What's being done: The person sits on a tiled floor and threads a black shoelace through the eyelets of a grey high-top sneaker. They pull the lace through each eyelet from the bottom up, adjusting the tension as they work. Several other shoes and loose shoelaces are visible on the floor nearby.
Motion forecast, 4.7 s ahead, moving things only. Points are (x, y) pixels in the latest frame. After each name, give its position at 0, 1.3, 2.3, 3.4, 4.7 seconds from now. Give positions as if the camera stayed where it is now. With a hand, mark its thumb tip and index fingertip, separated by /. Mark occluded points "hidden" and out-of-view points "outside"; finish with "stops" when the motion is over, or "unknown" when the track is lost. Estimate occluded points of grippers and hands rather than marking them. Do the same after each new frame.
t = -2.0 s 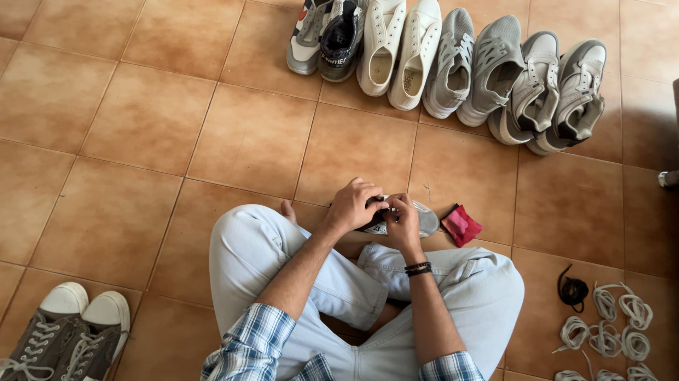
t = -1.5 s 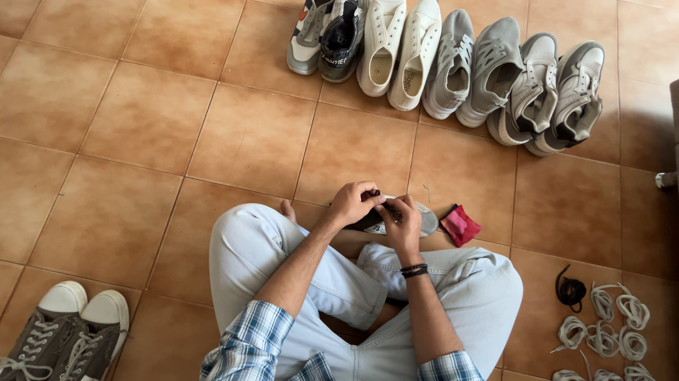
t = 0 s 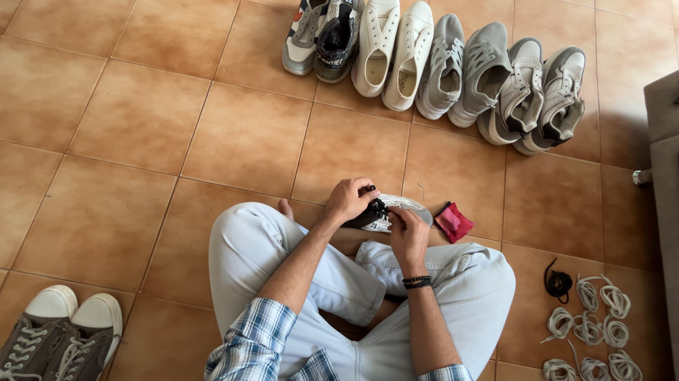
black shoelace: (379, 207) (373, 216) (365, 215) (364, 211) (370, 214)
left hand: (378, 192)/(372, 192) (381, 185)/(375, 184) (376, 184)/(372, 184) (373, 178)/(370, 178) (349, 179)/(347, 182)
right hand: (391, 214)/(391, 208) (374, 251)/(381, 256) (370, 225)/(379, 219) (358, 216)/(376, 212) (400, 222)/(396, 223)

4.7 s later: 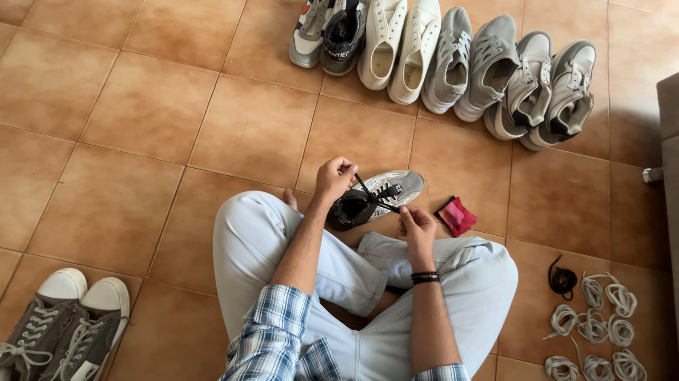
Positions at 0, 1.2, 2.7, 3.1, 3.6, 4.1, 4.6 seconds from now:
grey high-top sneaker: (378, 198) (367, 202) (384, 212) (382, 212) (377, 219) stops
black shoelace: (375, 199) (364, 205) (360, 208) stops
left hand: (355, 166)/(354, 169) (359, 166)/(353, 168) (352, 197)/(352, 197) (352, 200)/(349, 197) (349, 202)/(337, 190) (350, 201)/(340, 180) (365, 193)/(359, 190)
right hand: (404, 209)/(400, 210) (374, 244)/(378, 246) (382, 228)/(394, 196) (377, 230)/(391, 194) (362, 237)/(378, 199) stops

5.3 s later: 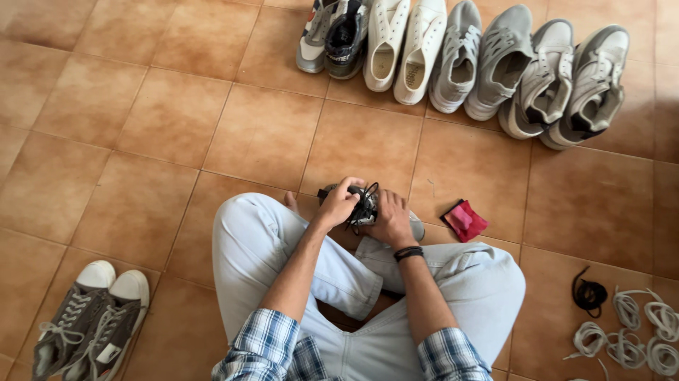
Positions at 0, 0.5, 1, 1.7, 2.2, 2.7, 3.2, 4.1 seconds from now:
grey high-top sneaker: (369, 212) (360, 202) (355, 199) (356, 199) (358, 193) (360, 187) stops
black shoelace: (364, 205) (364, 205) (364, 205) (364, 205) (364, 205) (358, 175) stops
left hand: (360, 194)/(362, 183) (347, 183)/(342, 179) (338, 178)/(330, 170) (330, 185)/(326, 174) (350, 180)/(350, 162) (352, 184)/(349, 172) (346, 179)/(345, 173) (337, 173)/(335, 176)
right hand: (358, 228)/(375, 188) (367, 231)/(379, 194) (370, 230)/(382, 190) (373, 228)/(392, 186) (369, 220)/(388, 202) (364, 176)/(364, 166) (377, 164)/(377, 163) (392, 161)/(392, 159)

